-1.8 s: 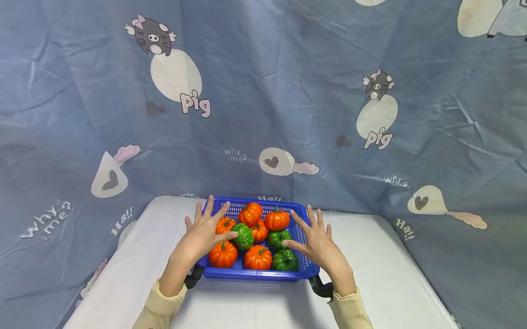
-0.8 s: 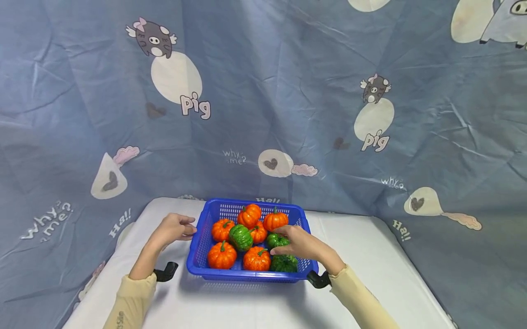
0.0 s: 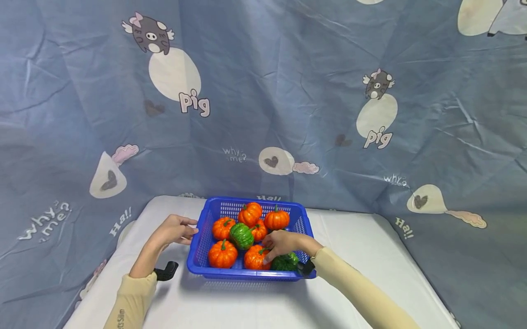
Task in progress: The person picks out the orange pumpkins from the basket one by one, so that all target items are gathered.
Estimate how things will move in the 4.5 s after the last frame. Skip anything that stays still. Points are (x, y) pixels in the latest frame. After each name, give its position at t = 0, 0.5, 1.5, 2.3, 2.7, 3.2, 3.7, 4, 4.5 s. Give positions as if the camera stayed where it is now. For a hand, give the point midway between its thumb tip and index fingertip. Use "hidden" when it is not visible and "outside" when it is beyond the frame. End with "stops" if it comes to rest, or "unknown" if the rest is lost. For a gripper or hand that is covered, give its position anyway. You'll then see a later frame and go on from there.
orange toy pumpkin: (257, 258) (254, 259) (260, 259) (289, 234) (320, 223) (337, 229) (339, 236) stops
right hand: (257, 254) (252, 255) (257, 254) (288, 231) (319, 222) (337, 229) (338, 236) stops

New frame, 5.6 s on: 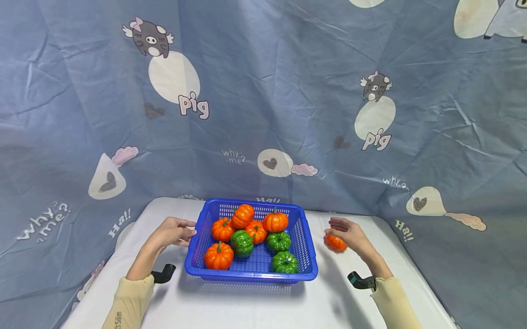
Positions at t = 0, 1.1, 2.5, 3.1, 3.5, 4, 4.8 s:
orange toy pumpkin: (276, 222) (276, 222) (276, 222) (278, 225) (284, 233) (311, 229) (358, 225)
right hand: (322, 225) (284, 224) (273, 225) (276, 225) (283, 232) (311, 231) (359, 227)

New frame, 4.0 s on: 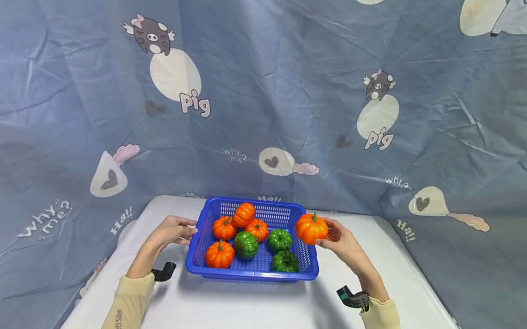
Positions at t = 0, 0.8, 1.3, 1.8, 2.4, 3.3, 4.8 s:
orange toy pumpkin: (312, 228) (359, 225) (370, 235) (367, 247) stops
right hand: (311, 230) (360, 227) (369, 238) (368, 249) (366, 251) (354, 228) (258, 225)

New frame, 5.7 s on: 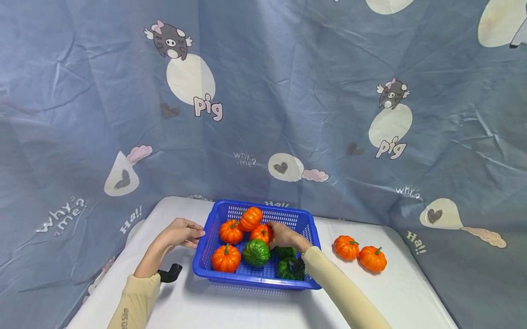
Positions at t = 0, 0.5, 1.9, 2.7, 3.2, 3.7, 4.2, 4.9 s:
orange toy pumpkin: (261, 235) (255, 236) (330, 241) (359, 268) stops
right hand: (261, 238) (255, 236) (328, 241) (358, 269) (356, 268) (349, 248) (309, 224) (268, 230)

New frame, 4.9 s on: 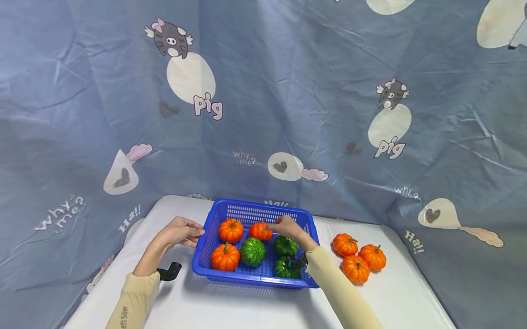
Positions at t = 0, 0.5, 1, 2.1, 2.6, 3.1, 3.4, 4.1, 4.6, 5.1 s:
orange toy pumpkin: (261, 232) (257, 234) (263, 231) (361, 244) (391, 269) (384, 277) stops
right hand: (267, 229) (255, 234) (258, 231) (358, 243) (387, 268) (383, 279) (382, 272) (307, 227) (250, 234) (229, 248)

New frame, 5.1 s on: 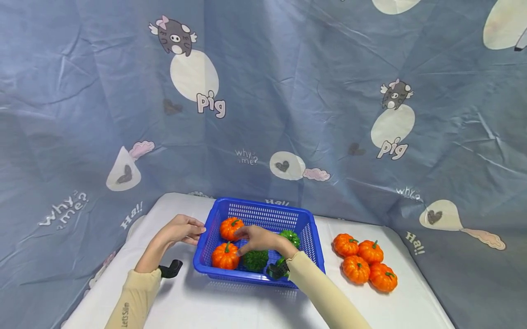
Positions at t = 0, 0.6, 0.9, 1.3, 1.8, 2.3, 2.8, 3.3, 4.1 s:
orange toy pumpkin: (226, 257) (224, 259) (224, 258) (224, 257) (245, 244) (307, 238) (353, 268) (375, 290) (368, 282)
right hand: (230, 246) (224, 258) (225, 256) (224, 254) (245, 242) (307, 239) (354, 270) (375, 292) (365, 276)

